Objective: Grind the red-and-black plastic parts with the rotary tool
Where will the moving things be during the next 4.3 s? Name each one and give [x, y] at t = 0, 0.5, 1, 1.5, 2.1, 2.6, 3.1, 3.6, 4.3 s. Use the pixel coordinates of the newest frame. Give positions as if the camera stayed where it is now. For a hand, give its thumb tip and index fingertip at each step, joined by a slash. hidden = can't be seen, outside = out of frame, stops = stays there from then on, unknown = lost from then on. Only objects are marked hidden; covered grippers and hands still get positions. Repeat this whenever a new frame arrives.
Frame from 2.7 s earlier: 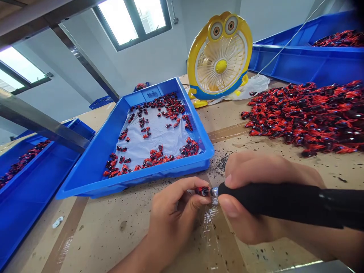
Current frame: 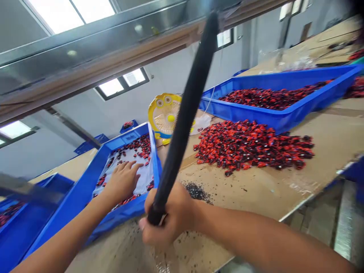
black rotary tool: [159, 206] [165, 196] [164, 194] [160, 256] outside [161, 266] [156, 238] [166, 196] [170, 189]
red-and-black plastic part: hidden hidden hidden hidden hidden hidden hidden [110, 204] [128, 216]
left hand: [146, 172]/[145, 167] [145, 188]/[144, 184] unknown
right hand: [132, 225]/[150, 217] [140, 210]/[151, 201] [141, 210]/[152, 207] outside outside outside [138, 261]/[134, 259] [149, 203]/[153, 208] [154, 196]/[157, 189]

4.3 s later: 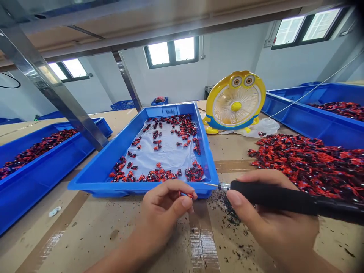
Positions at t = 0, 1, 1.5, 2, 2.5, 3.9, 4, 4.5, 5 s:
black rotary tool: [270, 196] [294, 218] [290, 226] [281, 232] [274, 237] [271, 248] [271, 249] [268, 246] [271, 251]
red-and-black plastic part: [187, 196] [193, 205] [198, 207] [200, 209] [202, 215] stops
left hand: [193, 196]/[192, 195] [196, 211]/[192, 205] [203, 209]/[203, 203] [206, 215]/[205, 206] [209, 222]/[207, 213] [212, 225]/[210, 215] stops
right hand: [227, 190]/[237, 183] [245, 213]/[258, 204] [236, 209]/[254, 206] [229, 223]/[242, 209] [218, 227]/[235, 217] [227, 239]/[236, 225] [228, 240]/[236, 226] [212, 240]/[232, 218] [227, 246]/[234, 223]

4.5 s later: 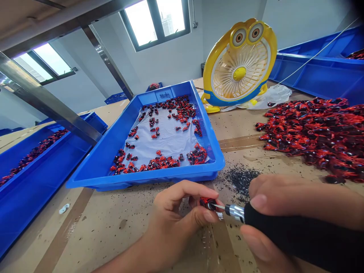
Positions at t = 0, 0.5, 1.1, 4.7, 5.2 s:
black rotary tool: [296, 235] [296, 237] [295, 230] hidden [332, 257]
red-and-black plastic part: [208, 203] [208, 203] [206, 199] [218, 211] [219, 212]
left hand: [221, 211]/[217, 199] [221, 210]/[215, 197] [219, 206]/[214, 195] [242, 227]/[224, 209] [241, 227]/[226, 211]
right hand: [220, 229]/[243, 203] [239, 230]/[246, 208] [242, 216]/[248, 202] [266, 230]/[276, 219] [260, 225]/[271, 225]

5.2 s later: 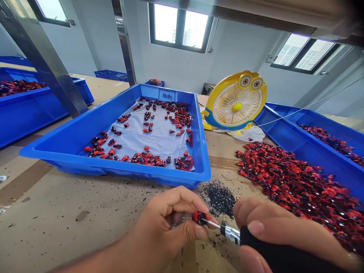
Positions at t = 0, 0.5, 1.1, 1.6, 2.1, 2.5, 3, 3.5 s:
black rotary tool: [284, 257] [280, 257] [276, 256] [273, 254] [287, 253] [310, 252] [298, 258] [282, 253]
left hand: [217, 234]/[206, 218] [216, 232]/[205, 218] [213, 227]/[203, 219] [212, 226]/[202, 219] [214, 226]/[203, 218] [211, 228]/[201, 217] [217, 235]/[207, 221] [217, 231]/[211, 219]

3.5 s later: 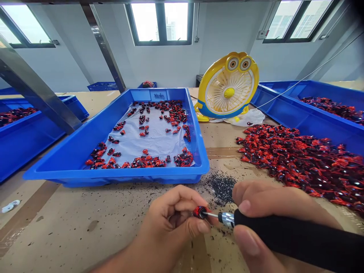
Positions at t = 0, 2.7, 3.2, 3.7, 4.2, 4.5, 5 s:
black rotary tool: [282, 235] hidden [262, 184] [267, 193] [270, 192] [269, 192] [288, 204]

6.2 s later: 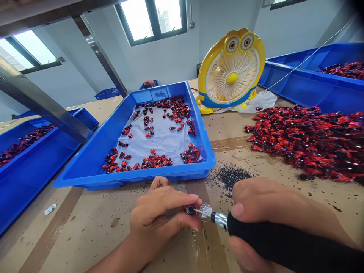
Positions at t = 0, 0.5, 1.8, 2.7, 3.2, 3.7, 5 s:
black rotary tool: [276, 243] [269, 244] [262, 248] [254, 250] [258, 252] [260, 253] [282, 235]
red-and-black plastic part: [191, 209] [193, 210] [194, 209] [199, 217] [196, 214] [196, 215] [190, 206]
left hand: [206, 223]/[203, 201] [210, 223]/[207, 203] [209, 222]/[205, 204] [211, 227]/[206, 209] [211, 227]/[208, 207] [213, 229]/[204, 211] [209, 221]/[198, 203]
right hand: [223, 236]/[234, 218] [216, 233]/[228, 227] [223, 228]/[225, 226] [223, 224]/[223, 235] [206, 238]/[222, 230] [220, 224]/[229, 234] [237, 216]/[244, 214]

